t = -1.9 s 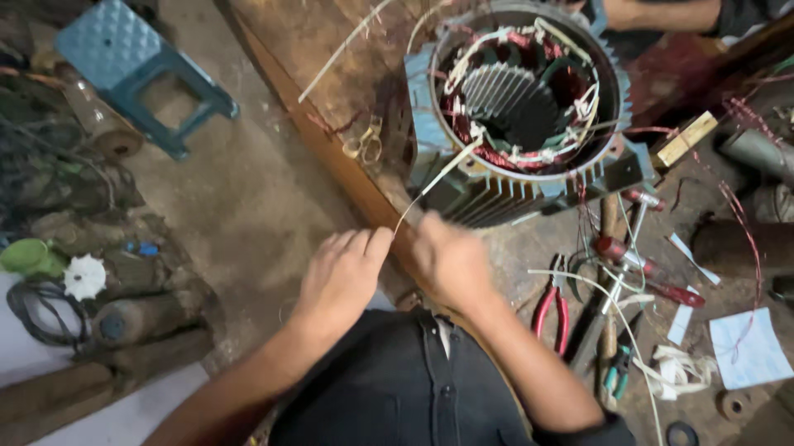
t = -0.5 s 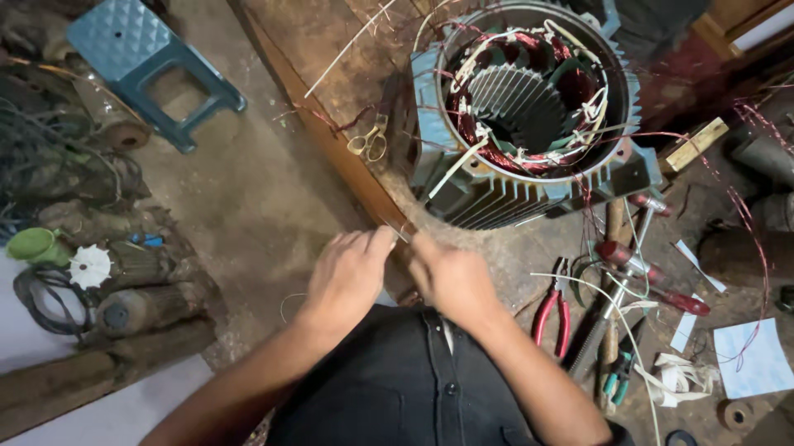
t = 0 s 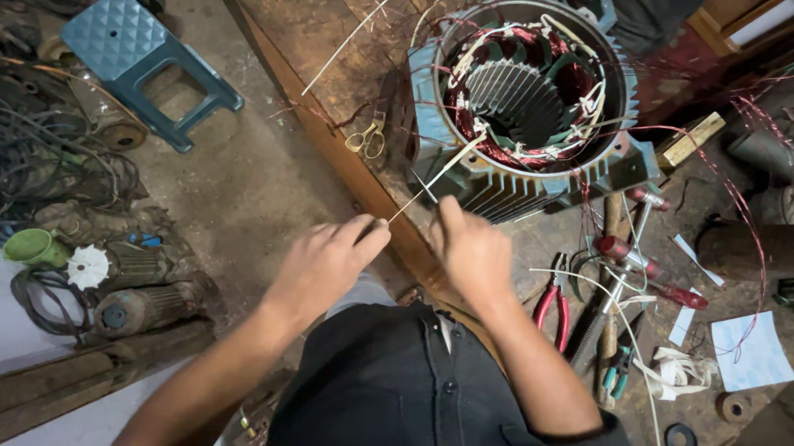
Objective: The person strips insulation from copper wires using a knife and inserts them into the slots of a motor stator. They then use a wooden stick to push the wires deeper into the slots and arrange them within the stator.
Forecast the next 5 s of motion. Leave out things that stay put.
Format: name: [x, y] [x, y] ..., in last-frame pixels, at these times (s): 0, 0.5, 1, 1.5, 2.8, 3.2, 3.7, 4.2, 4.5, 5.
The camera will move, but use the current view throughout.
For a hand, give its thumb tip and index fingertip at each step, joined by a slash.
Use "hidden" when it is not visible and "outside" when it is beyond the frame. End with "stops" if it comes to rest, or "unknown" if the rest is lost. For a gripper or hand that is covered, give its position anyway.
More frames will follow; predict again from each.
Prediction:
knife with dark steel blade: [431, 195] [430, 195] [417, 214] [415, 212] [422, 218] [405, 198] [424, 232] [417, 228] [408, 219] [397, 220]
left hand: [363, 247]/[382, 225] [369, 239]/[378, 231] [396, 249]/[401, 238] [366, 254]/[384, 230] [376, 255]/[383, 229] [383, 187]/[402, 147] [417, 188]/[416, 171] [366, 223]/[379, 212] [361, 223]/[365, 214] [364, 229]/[361, 224]
right hand: [420, 231]/[432, 229] [418, 220]/[432, 224] [426, 237]/[438, 231] [415, 239]/[426, 228] [431, 247]/[439, 242] [422, 245]/[413, 202] [418, 245]/[437, 222] [417, 241]/[427, 232] [412, 222]/[424, 231] [401, 232]/[413, 232]

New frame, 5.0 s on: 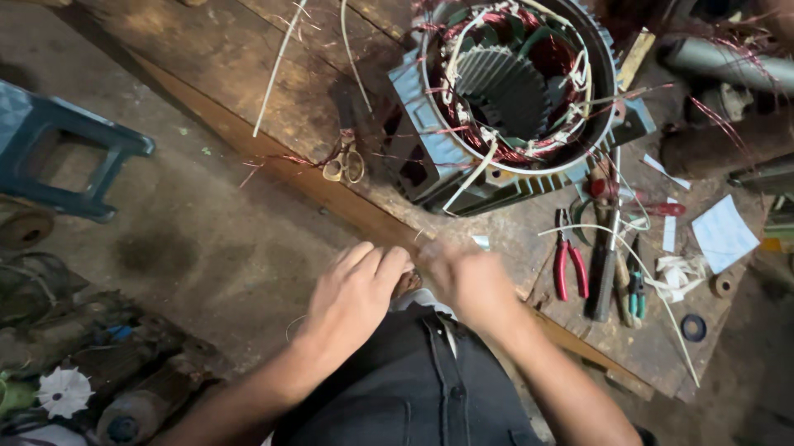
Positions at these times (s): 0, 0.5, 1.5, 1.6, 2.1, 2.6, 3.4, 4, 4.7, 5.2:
knife with dark steel blade: [419, 247] [444, 213] [412, 234] [440, 201] [438, 205] [415, 237] [403, 240] [431, 243] [440, 208] [419, 224]
left hand: [399, 274]/[394, 270] [373, 267]/[394, 240] [374, 263]/[390, 236] [371, 273]/[393, 240] [373, 259]/[394, 239] [401, 254]/[404, 248] [379, 272]/[393, 247] [379, 262]/[399, 242] [375, 270]/[395, 246] [403, 246]/[403, 244]
right hand: [430, 258]/[440, 253] [433, 239]/[450, 238] [433, 253]/[442, 240] [433, 239]/[445, 235] [427, 241]/[442, 238] [422, 259]/[435, 250] [425, 258]/[432, 244] [443, 259]/[451, 250] [432, 257]/[440, 245] [440, 253]/[453, 246]

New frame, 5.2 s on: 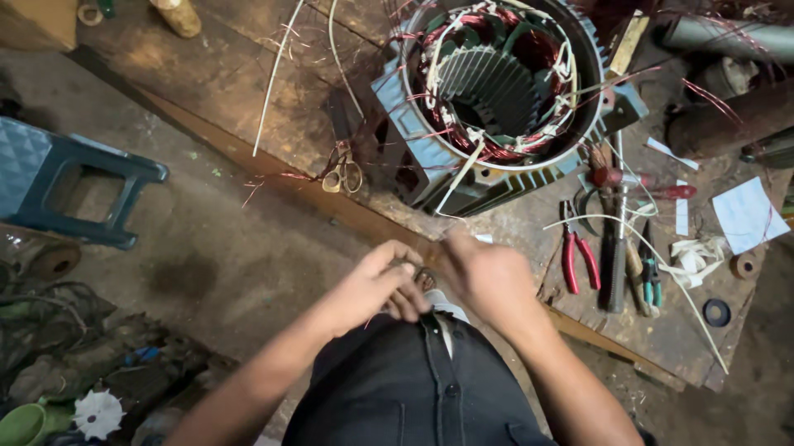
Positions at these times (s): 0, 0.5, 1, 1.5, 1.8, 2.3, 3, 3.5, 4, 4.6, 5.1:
knife with dark steel blade: [417, 230] [396, 249] [464, 218] [435, 219] [423, 250] [501, 222] [408, 252] [403, 262] [491, 262] [520, 265] [479, 239]
copper wire lead in white sleeve: [449, 193] [439, 194] [445, 193] [440, 192] [452, 196] [437, 193] [428, 208] [436, 207] [457, 174] [476, 189] [452, 197]
left hand: [402, 252]/[402, 250] [365, 278]/[383, 251] [398, 270]/[406, 257] [367, 281]/[382, 254] [396, 268]/[390, 251] [427, 219]/[428, 226] [398, 273]/[402, 276] [416, 305]/[407, 281] [447, 233]/[442, 192] [465, 242]/[458, 224] [421, 278]/[417, 260]
right hand: [439, 257]/[452, 248] [417, 260]/[427, 246] [449, 247]/[461, 242] [419, 247]/[435, 242] [434, 270]/[446, 270] [497, 243]/[498, 250] [431, 259]/[430, 234] [425, 274]/[432, 257] [494, 280]/[498, 277] [523, 286]/[523, 284] [478, 257]/[487, 255]

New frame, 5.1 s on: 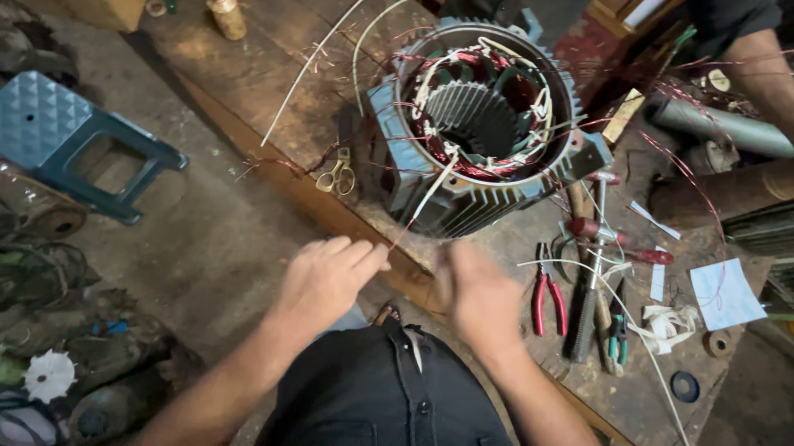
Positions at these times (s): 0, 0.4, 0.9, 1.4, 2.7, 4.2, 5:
knife with dark steel blade: [443, 248] [401, 240] [381, 267] [404, 230] [406, 220] [414, 211] [379, 246]
left hand: [380, 272]/[380, 255] [375, 281]/[370, 269] [380, 280]/[376, 276] [354, 294]/[364, 252] [359, 305]/[364, 251] [359, 298]/[366, 258] [342, 278]/[365, 249]
right hand: [438, 265]/[448, 264] [412, 259]/[420, 253] [400, 279]/[408, 269] [406, 254]/[419, 247] [400, 251]/[410, 244] [402, 243]/[412, 241] [394, 254]/[403, 246]

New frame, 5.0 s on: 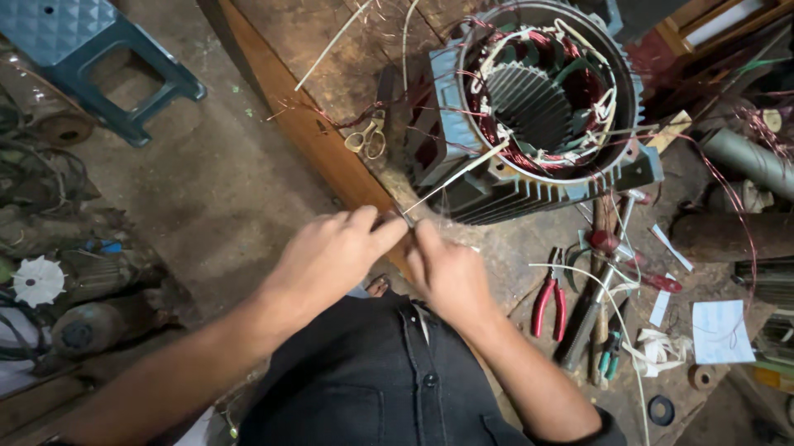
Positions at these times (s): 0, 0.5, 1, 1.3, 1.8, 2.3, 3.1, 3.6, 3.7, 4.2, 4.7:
knife with dark steel blade: [407, 219] [440, 198] [416, 208] [437, 194] [502, 180] [443, 194] [444, 203] [440, 197] [401, 232] [498, 218] [425, 207]
copper wire lead in white sleeve: [454, 178] [454, 173] [457, 173] [452, 175] [447, 161] [455, 174] [457, 170] [452, 173] [452, 174] [459, 167] [448, 179]
left hand: [368, 244]/[396, 220] [380, 249]/[387, 232] [366, 235]/[390, 216] [371, 251]/[389, 221] [391, 209]/[399, 204] [370, 246]/[392, 222] [373, 231]/[390, 212] [377, 253]/[387, 226] [376, 240]/[383, 223] [434, 188]/[426, 187] [385, 248]/[385, 231]
right hand: [421, 231]/[432, 224] [420, 233]/[431, 226] [428, 223]/[439, 219] [426, 222]/[435, 214] [492, 208]/[506, 211] [431, 226]/[439, 217] [451, 226]/[460, 217] [426, 222]/[437, 221] [403, 242]/[415, 239] [491, 235]/[492, 242] [420, 225]/[432, 214]

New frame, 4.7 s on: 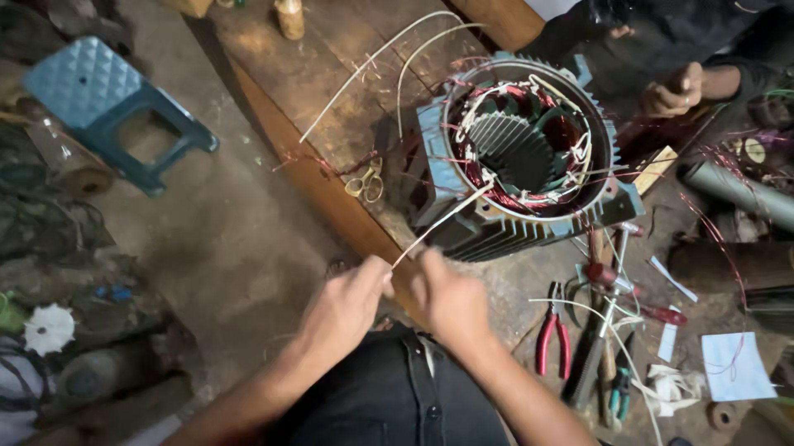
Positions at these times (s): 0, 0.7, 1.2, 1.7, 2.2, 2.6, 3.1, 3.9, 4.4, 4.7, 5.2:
knife with dark steel blade: [419, 249] [408, 264] [399, 265] [395, 265] [395, 258] [502, 220] [437, 235] [507, 322] [501, 305] [495, 318] [559, 311]
copper wire lead in white sleeve: [439, 222] [440, 222] [437, 227] [439, 225] [441, 224] [451, 206] [448, 218] [441, 230] [471, 198] stops
left hand: [382, 289]/[381, 272] [393, 304]/[389, 279] [371, 290]/[381, 275] [369, 292]/[383, 273] [374, 307]/[379, 277] [387, 268]/[400, 245] [365, 284]/[385, 263] [385, 282]/[393, 261] [410, 214]/[419, 209] [411, 215]/[416, 213] [391, 224]/[402, 227]
right hand: [415, 266]/[426, 255] [417, 290]/[421, 277] [422, 281]/[433, 272] [413, 273]/[427, 271] [410, 281]/[417, 259] [484, 249]/[498, 257] [419, 259]/[434, 257] [497, 328]/[515, 313] [494, 309]/[503, 306] [490, 318]/[502, 314] [545, 320]/[551, 321]

